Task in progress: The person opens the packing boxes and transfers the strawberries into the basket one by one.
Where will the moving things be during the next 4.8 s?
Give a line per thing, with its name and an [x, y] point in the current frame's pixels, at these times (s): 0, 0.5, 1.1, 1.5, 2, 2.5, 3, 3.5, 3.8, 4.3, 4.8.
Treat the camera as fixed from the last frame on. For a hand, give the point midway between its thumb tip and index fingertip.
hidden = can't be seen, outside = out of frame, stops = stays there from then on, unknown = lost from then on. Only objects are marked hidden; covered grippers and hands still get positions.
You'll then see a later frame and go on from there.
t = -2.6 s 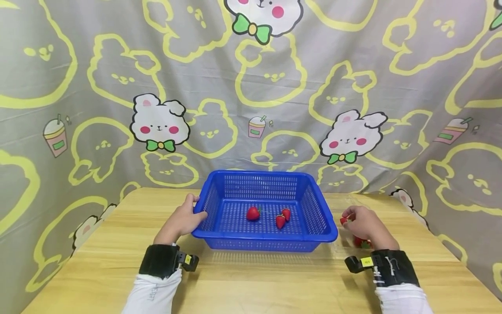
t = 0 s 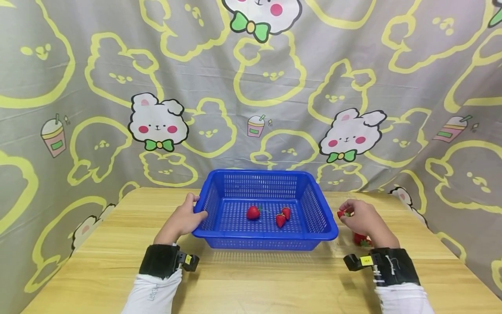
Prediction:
red strawberry: [342, 214] [342, 212] [342, 211] [342, 209] [341, 207] [340, 206] [339, 205] [336, 204] [334, 203] [330, 202] [324, 202]
right hand: [343, 218] [343, 216] [343, 214] [343, 213] [342, 212] [342, 210] [340, 208] [337, 206] [336, 205] [332, 204] [325, 204]

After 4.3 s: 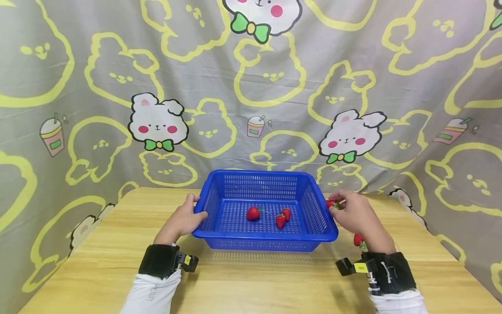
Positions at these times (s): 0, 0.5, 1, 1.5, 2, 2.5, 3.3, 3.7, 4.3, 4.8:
red strawberry: [330, 203] [324, 203] [319, 201] [312, 200] [303, 198] [297, 193] [286, 192] [288, 198] [287, 203] [287, 202]
right hand: [332, 205] [325, 205] [320, 204] [313, 202] [304, 200] [298, 195] [287, 193] [289, 199] stops

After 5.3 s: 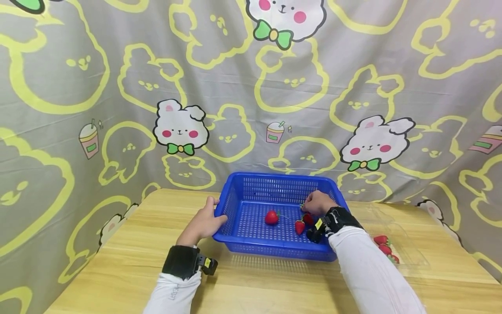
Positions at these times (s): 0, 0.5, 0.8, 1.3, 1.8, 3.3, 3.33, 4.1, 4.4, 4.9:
red strawberry: [385, 249] [385, 249] [385, 249] [385, 249] [385, 249] [385, 249] [385, 249] [377, 251] [375, 250] [374, 247]
right hand: [308, 211] [304, 202] [302, 196] [303, 184] [330, 174] [380, 247] [380, 247] [378, 250] [376, 248] [375, 245]

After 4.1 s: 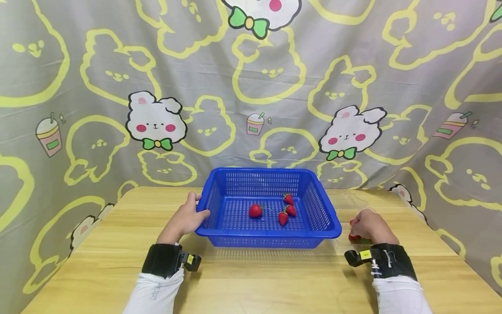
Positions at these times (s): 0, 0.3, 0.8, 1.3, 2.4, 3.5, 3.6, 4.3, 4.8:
red strawberry: [355, 235] [353, 235] [351, 232] [350, 227] [349, 221] [348, 215] [348, 215] [346, 210] [346, 207]
right hand: [355, 234] [354, 233] [352, 230] [353, 224] [351, 218] [350, 213] [350, 213] [349, 207] [348, 204]

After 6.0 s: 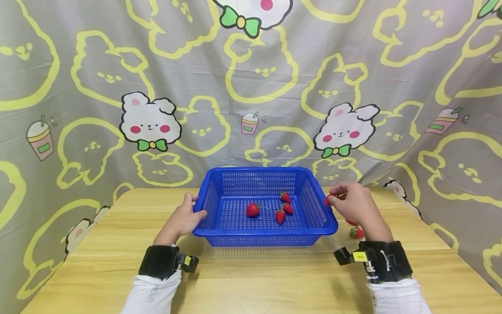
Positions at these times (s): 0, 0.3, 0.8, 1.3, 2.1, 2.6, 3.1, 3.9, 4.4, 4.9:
red strawberry: [329, 201] [322, 199] [305, 201] [297, 192] [282, 183] [279, 191] [275, 195] [274, 205] stops
right hand: [331, 198] [324, 196] [309, 198] [301, 188] [285, 180] [281, 190] [276, 193] [276, 188] [273, 184] [270, 171]

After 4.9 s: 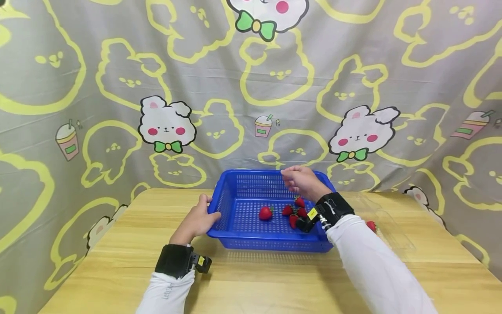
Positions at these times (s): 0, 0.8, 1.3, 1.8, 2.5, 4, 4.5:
red strawberry: [371, 227] [371, 227] [371, 227] [371, 227] hidden [360, 223] [361, 221]
right hand: [284, 174] [347, 198] [389, 194] [417, 204] [370, 220] [364, 224] [364, 222]

